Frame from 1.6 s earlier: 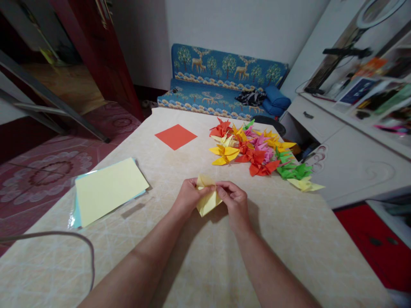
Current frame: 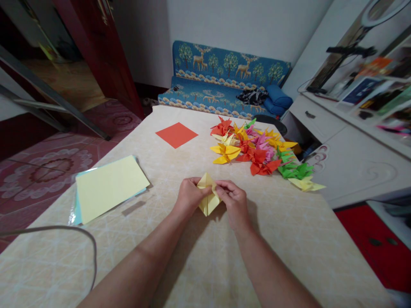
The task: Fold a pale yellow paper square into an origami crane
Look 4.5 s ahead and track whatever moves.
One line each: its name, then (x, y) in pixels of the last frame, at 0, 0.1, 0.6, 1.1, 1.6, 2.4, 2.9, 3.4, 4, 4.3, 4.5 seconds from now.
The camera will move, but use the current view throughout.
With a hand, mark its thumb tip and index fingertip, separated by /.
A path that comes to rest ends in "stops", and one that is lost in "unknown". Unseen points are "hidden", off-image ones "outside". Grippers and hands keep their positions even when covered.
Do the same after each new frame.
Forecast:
pale yellow folded origami paper: (208, 194) (208, 194) (209, 194) (210, 193) (213, 195) (210, 196) (212, 198) (214, 201) (215, 206) (215, 209) (215, 198)
left hand: (217, 188)/(212, 188) (218, 188)/(212, 189) (217, 190)/(211, 191) (216, 188)/(214, 189) (219, 189)/(217, 188) (220, 189)/(216, 192) (223, 193)/(216, 195) (224, 197)/(218, 199) (225, 203)/(220, 204) (225, 206)/(220, 207) (221, 192)/(217, 194)
right hand: (218, 187)/(215, 183) (218, 187)/(215, 184) (219, 186)/(216, 186) (220, 185)/(218, 187) (222, 185)/(220, 186) (220, 188)/(220, 191) (220, 186)/(218, 191) (223, 184)/(221, 192) (228, 183)/(225, 186) (232, 180)/(232, 191) (236, 179)/(232, 186)

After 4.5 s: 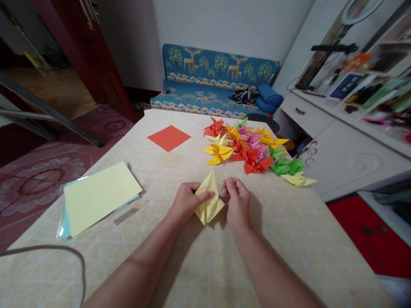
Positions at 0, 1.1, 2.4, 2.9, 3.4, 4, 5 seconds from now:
pale yellow folded origami paper: (209, 199) (202, 188) (198, 185) (195, 184) (206, 191) (208, 194) (211, 180)
left hand: (214, 193)/(211, 195) (203, 182)/(202, 185) (198, 178)/(197, 178) (197, 176)/(195, 177) (209, 184)/(209, 187) (210, 187)/(210, 188) (206, 181)/(204, 172)
right hand: (229, 179)/(225, 187) (209, 188)/(211, 193) (206, 191)/(207, 194) (207, 192)/(210, 199) (216, 186)/(216, 187) (213, 188)/(214, 186) (210, 189)/(213, 186)

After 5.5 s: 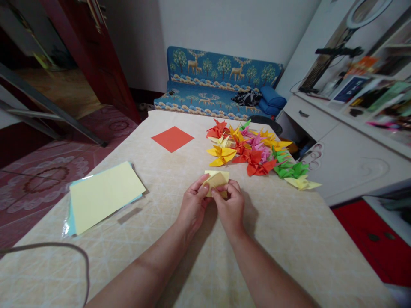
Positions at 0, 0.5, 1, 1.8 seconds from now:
pale yellow folded origami paper: (216, 182) (215, 182) (213, 191) (211, 193)
left hand: (211, 184)/(208, 175) (210, 183)/(209, 176) (211, 186)/(213, 183) (218, 190)/(215, 192)
right hand: (215, 189)/(217, 192) (215, 189)/(221, 194) (227, 186)/(227, 182) (219, 189)/(219, 192)

